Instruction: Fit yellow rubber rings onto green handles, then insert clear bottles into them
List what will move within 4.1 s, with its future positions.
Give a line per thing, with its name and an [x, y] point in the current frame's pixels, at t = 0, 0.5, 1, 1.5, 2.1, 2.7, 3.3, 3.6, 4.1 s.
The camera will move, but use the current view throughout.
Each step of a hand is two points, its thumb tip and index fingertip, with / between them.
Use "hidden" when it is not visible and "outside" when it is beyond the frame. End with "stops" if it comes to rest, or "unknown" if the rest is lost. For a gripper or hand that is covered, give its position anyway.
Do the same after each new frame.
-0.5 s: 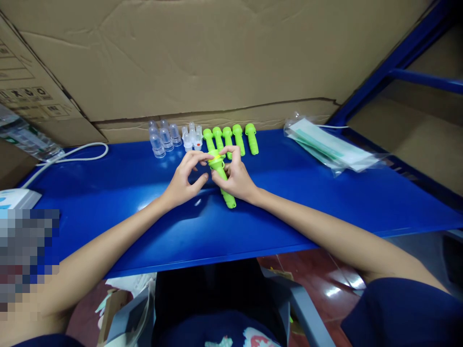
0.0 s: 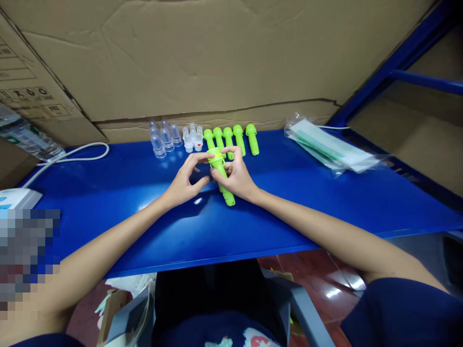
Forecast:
left hand: [209, 179]/[214, 159] [208, 181]/[215, 160] [206, 174]/[210, 152] [205, 174]/[204, 158] [209, 181]/[212, 154] [209, 179]/[208, 156] [208, 180]/[212, 157] stops
right hand: [208, 172]/[221, 156] [209, 170]/[223, 158] [213, 161]/[208, 158] [214, 163]/[210, 157] [213, 160]/[216, 149] [208, 168]/[222, 154] stops

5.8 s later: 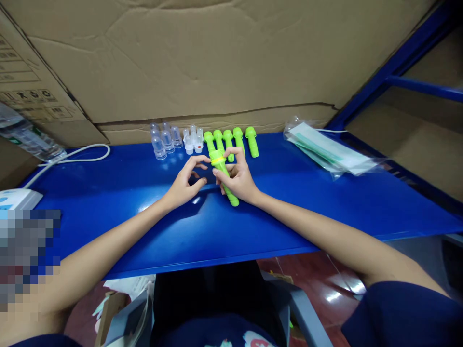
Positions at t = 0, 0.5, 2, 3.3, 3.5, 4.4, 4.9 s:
green handle with yellow ring: [225, 178] [223, 174] [209, 171] [211, 174] [211, 174] [210, 168] [211, 168]
left hand: [206, 180]/[210, 163] [205, 179]/[209, 162] [205, 168]/[204, 156] [208, 173]/[210, 159] [208, 174]/[210, 162] [207, 173]/[205, 155] [206, 173]/[203, 153]
right hand: [209, 173]/[223, 160] [211, 170]/[220, 158] [208, 180]/[206, 161] [211, 183]/[209, 166] [212, 183]/[208, 168] [210, 175]/[206, 158] [210, 176]/[205, 157]

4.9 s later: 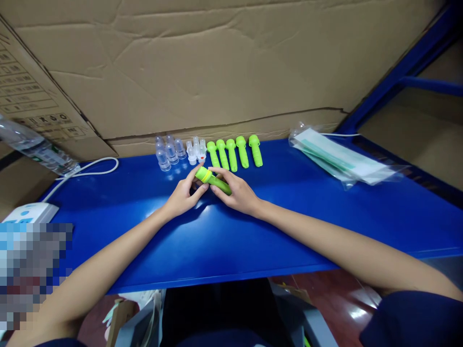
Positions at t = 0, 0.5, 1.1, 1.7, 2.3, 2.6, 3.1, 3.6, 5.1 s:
green handle with yellow ring: [213, 180] [214, 182] [212, 187] [211, 181] [221, 171] [221, 168] [223, 176] stops
left hand: [209, 186]/[206, 165] [208, 186]/[206, 165] [209, 189]/[210, 166] [209, 188]/[202, 159] [208, 192]/[213, 165] [209, 192]/[214, 163] [209, 193]/[214, 162] stops
right hand: [213, 188]/[208, 170] [213, 189]/[207, 171] [210, 193]/[208, 174] [214, 188]/[209, 167] [221, 172]/[218, 154] [220, 172]/[217, 153] [217, 176]/[220, 154] [218, 176]/[220, 156] [217, 182]/[222, 169]

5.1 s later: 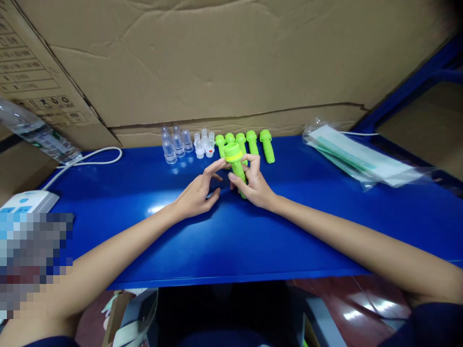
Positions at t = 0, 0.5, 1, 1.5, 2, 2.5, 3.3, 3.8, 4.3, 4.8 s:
green handle with yellow ring: [237, 168] [234, 158] [235, 161] [238, 167] [251, 151] [288, 139] [278, 147] [314, 153] stops
green plastic handle: [221, 146] [221, 146] [221, 146] [221, 146] [221, 146] [221, 146] [221, 146] [221, 146] [228, 158] [235, 155]
green plastic handle: [230, 140] [230, 140] [230, 140] [230, 140] [230, 140] [230, 140] [230, 140] [230, 140] [230, 140] [239, 144]
left hand: [219, 190]/[226, 159] [218, 190]/[226, 159] [219, 191]/[239, 171] [218, 192]/[242, 179] [218, 192]/[240, 174] [217, 187]/[221, 166] [220, 185]/[222, 168] [198, 165]/[200, 140] [195, 160]/[197, 144] [193, 157]/[191, 152]
right hand: [227, 176]/[233, 162] [233, 168]/[230, 159] [232, 169]/[231, 160] [234, 169]/[233, 165] [241, 162]/[243, 153] [282, 130]/[293, 124] [282, 136]/[282, 132] [226, 175]/[217, 165] [228, 176]/[222, 166] [235, 169]/[230, 158]

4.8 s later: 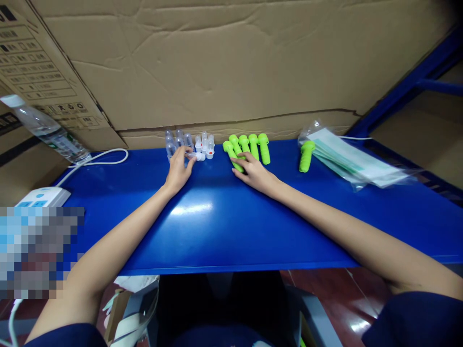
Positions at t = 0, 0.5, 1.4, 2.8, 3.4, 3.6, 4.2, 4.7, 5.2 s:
green handle with yellow ring: [306, 156] [306, 156] [281, 148] [294, 150] stops
green plastic handle: [233, 156] [239, 155] [240, 156] [238, 158] [235, 167] [234, 167] [231, 167] [231, 163] [230, 167]
small clear bottle with white base: [196, 156] [206, 164] [206, 167] [198, 158] [201, 159] [202, 159] [206, 165] stops
left hand: [194, 158]/[193, 154] [205, 163]/[205, 162] [206, 164]/[205, 165] [196, 154]/[199, 154] [202, 163]/[201, 154] [203, 162]/[202, 155] [207, 166]/[207, 162] [206, 166]/[205, 165] [205, 167]/[210, 157]
right hand: [233, 170]/[229, 160] [238, 165]/[235, 157] [279, 147]/[282, 136] [239, 169]/[235, 166] [239, 178]/[231, 164] [237, 178]/[230, 162] [234, 176]/[228, 161] [240, 170]/[230, 162] [238, 172]/[227, 166]

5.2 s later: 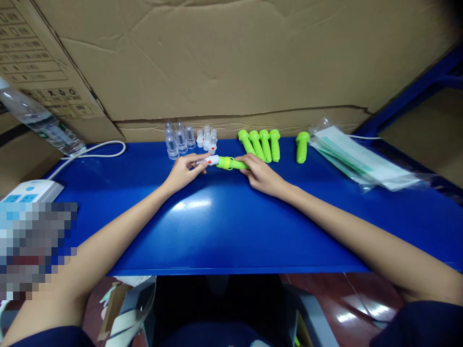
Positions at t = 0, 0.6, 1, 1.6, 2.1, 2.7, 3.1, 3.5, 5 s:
small clear bottle with white base: [209, 161] [208, 165] [208, 164] [207, 165] [208, 166] [207, 166] [207, 167] [203, 163] [234, 143]
left hand: [207, 163]/[212, 153] [211, 168]/[214, 159] [210, 166]/[213, 159] [212, 167]/[214, 160] [210, 168]/[214, 160] [211, 170]/[213, 160] [210, 169]/[213, 164] [214, 170]/[211, 156] [216, 172]/[218, 160]
right hand: [242, 169]/[230, 162] [241, 170]/[230, 163] [241, 170]/[230, 163] [242, 170]/[229, 162] [242, 170]/[229, 162] [241, 170]/[231, 161] [241, 174]/[231, 166] [232, 178]/[226, 164] [226, 185]/[223, 174]

